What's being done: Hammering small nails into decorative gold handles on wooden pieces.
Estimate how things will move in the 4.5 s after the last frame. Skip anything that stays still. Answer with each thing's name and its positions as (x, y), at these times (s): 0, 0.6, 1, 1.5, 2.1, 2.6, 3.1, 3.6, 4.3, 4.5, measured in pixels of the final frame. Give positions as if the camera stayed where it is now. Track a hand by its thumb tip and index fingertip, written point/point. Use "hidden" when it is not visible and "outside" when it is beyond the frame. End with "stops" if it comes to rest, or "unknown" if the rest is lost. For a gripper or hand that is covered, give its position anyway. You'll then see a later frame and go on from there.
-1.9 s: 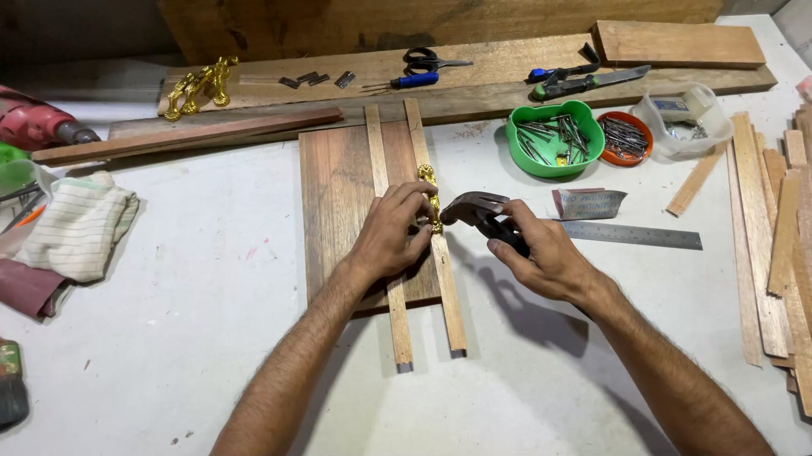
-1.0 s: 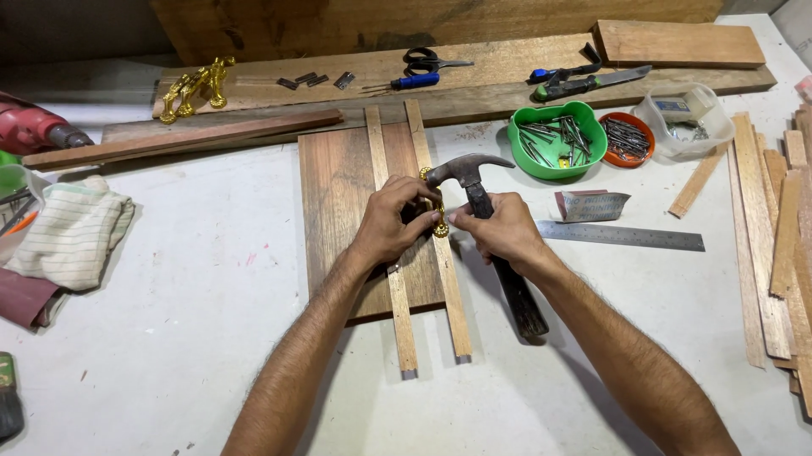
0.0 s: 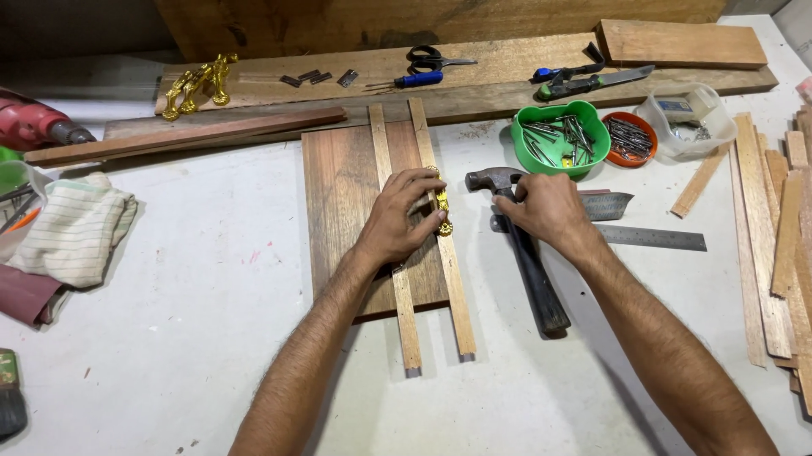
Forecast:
claw hammer with black handle: (524, 246) (523, 252) (523, 252) (523, 252) (523, 252) (523, 252) (523, 252) (523, 252) (537, 232) (553, 224)
decorative gold handle: (440, 201) (446, 205) (447, 206) (447, 205) (441, 188) (371, 219) (331, 224) stops
small metal nail: hidden (450, 232) (444, 231) (453, 227) (471, 211) (402, 212) (395, 207) (470, 214) (442, 205) (441, 198)
left hand: (442, 213)/(442, 192) (440, 234)/(444, 190) (438, 235)/(443, 191) (438, 238)/(443, 189) (434, 223)/(438, 214) (369, 240)/(353, 229) (389, 217)/(388, 209) (469, 219)/(465, 208) (441, 207)/(439, 201) (439, 199)/(438, 194)
right hand: (499, 203)/(520, 204) (457, 226)/(456, 223) (452, 221)/(454, 222) (462, 216)/(465, 217) (477, 203)/(480, 209) (407, 204)/(408, 212) (404, 201)/(405, 208) (485, 208)/(492, 219) (523, 232)/(535, 216) (521, 203)/(520, 183)

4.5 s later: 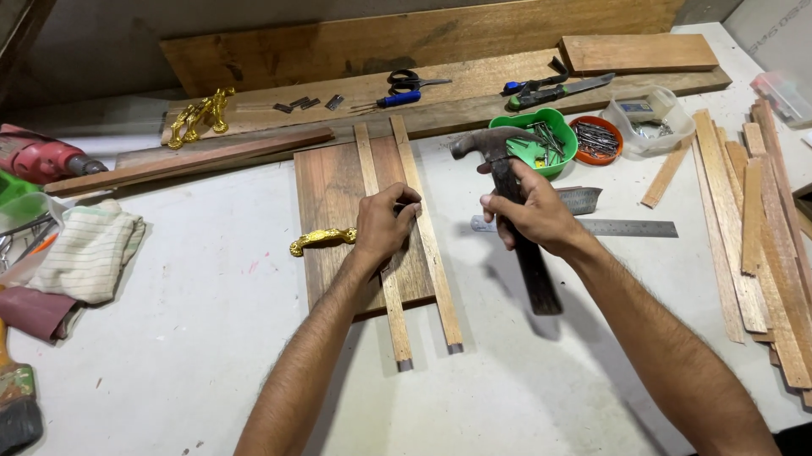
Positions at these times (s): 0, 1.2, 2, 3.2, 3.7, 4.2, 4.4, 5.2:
claw hammer with black handle: (516, 215) (479, 216) (467, 219) (490, 210) (531, 237) stops
folded piece of sandpaper: (576, 200) (576, 200) (576, 200) (576, 200) (576, 200) (576, 200) (576, 200) (441, 209)
left hand: (418, 207)/(417, 202) (419, 208)/(407, 193) (419, 210)/(408, 193) (420, 211)/(409, 194) (387, 219)/(386, 203) (447, 206)/(444, 192) (485, 209)/(482, 194) (416, 205)/(416, 200)
right hand: (488, 200)/(486, 183) (464, 215)/(457, 191) (457, 220)/(455, 206) (479, 211)/(482, 195) (488, 229)/(495, 201) (503, 209)/(508, 186) (557, 213)/(572, 167) (451, 214)/(453, 201)

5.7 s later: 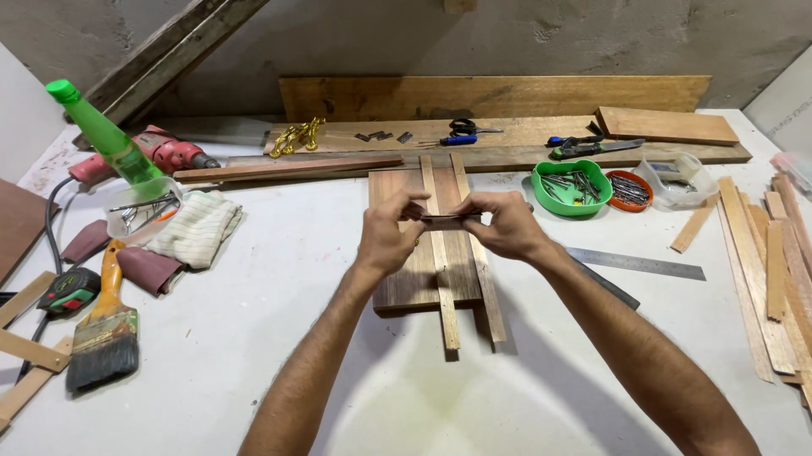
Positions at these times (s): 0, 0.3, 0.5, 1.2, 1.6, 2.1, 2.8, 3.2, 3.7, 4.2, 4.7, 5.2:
folded piece of sandpaper: (445, 220) (440, 233) (439, 219) (435, 209) (434, 228) (430, 190) (434, 209) (431, 182) (436, 236) (433, 182) (438, 189) (437, 193)
left hand: (424, 219)/(426, 202) (432, 238)/(432, 238) (422, 237)/(427, 236) (422, 221)/(427, 225) (416, 245)/(424, 246) (413, 202)/(422, 207) (418, 224)/(424, 230) (412, 198)/(422, 197) (426, 257)/(426, 253) (419, 202)/(421, 203) (421, 205)/(425, 201) (433, 253)/(433, 249)
right hand: (460, 221)/(453, 215) (450, 239)/(445, 233) (466, 228)/(439, 220) (458, 218)/(439, 215) (471, 245)/(438, 230) (463, 204)/(436, 196) (464, 222)/(440, 216) (461, 194)/(435, 187) (466, 252)/(445, 239) (459, 204)/(440, 183) (451, 207)/(446, 201) (460, 260)/(452, 244)

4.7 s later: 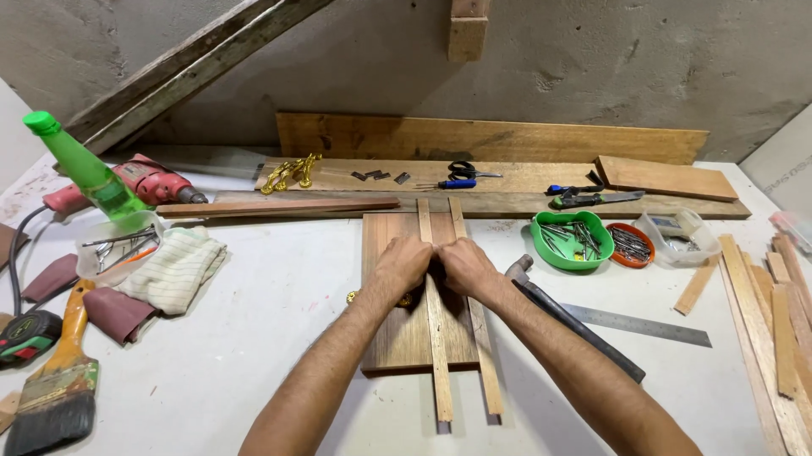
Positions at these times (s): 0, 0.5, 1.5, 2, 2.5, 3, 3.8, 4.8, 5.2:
folded piece of sandpaper: (434, 250) (432, 255) (428, 267) (427, 245) (426, 263) (425, 249) (430, 296) (430, 276) (523, 281)
left hand: (415, 265)/(420, 260) (427, 320)/(427, 315) (413, 293)/(416, 292) (413, 269)/(416, 269) (415, 284)/(418, 286) (408, 270)/(416, 270) (415, 319)/(420, 311) (414, 292)/(423, 288) (507, 271)/(502, 267)
right hand: (447, 268)/(442, 262) (456, 330)/(448, 313) (460, 296)/(436, 271) (458, 264)/(435, 246) (456, 288)/(436, 265) (454, 265)/(437, 251) (460, 316)/(445, 307) (459, 294)/(437, 285) (538, 272)/(534, 274)

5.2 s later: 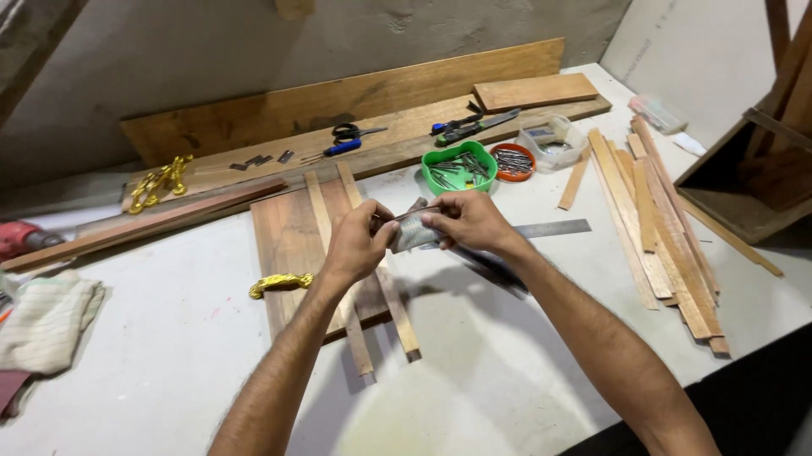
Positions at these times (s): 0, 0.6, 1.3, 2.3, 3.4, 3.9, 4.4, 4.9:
decorative gold handle: (282, 281) (282, 281) (282, 281) (312, 257) (363, 215) stops
folded piece of sandpaper: (414, 229) (497, 203) hidden (495, 215) stops
left hand: (395, 224)/(391, 221) (479, 203)/(469, 195) (422, 211)/(410, 203) (300, 260)/(304, 247) (341, 239)/(345, 221) (357, 248)/(345, 216) (373, 252)/(350, 209) (370, 251)/(346, 202)
right hand: (424, 216)/(425, 219) (515, 203)/(521, 194) (455, 205)/(463, 192) (309, 271)/(325, 276) (364, 220)/(363, 227) stops

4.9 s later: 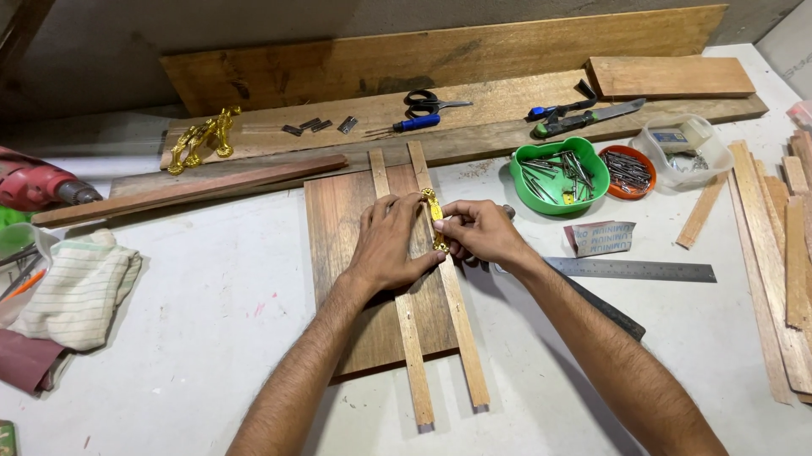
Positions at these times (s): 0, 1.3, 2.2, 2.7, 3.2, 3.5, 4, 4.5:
claw hammer with black handle: (571, 282) (571, 282) (571, 282) (571, 282) (571, 282) (571, 282) (571, 282) (555, 272)
small metal nail: hidden hidden hidden hidden hidden (640, 167) (614, 199) (457, 217)
left hand: (439, 259)/(418, 193) (509, 204)/(507, 170) (576, 172)/(605, 159) (569, 172)/(600, 153) (570, 182)/(600, 163) (591, 189)/(607, 167) (616, 208)/(614, 194) (449, 221)/(457, 214)
right hand: (437, 224)/(434, 223) (611, 188)/(607, 181) (623, 180)/(640, 178) (612, 183)/(627, 185) (626, 178)/(621, 180) (641, 171)/(638, 180) (608, 202)/(607, 215) (519, 273)/(531, 255)

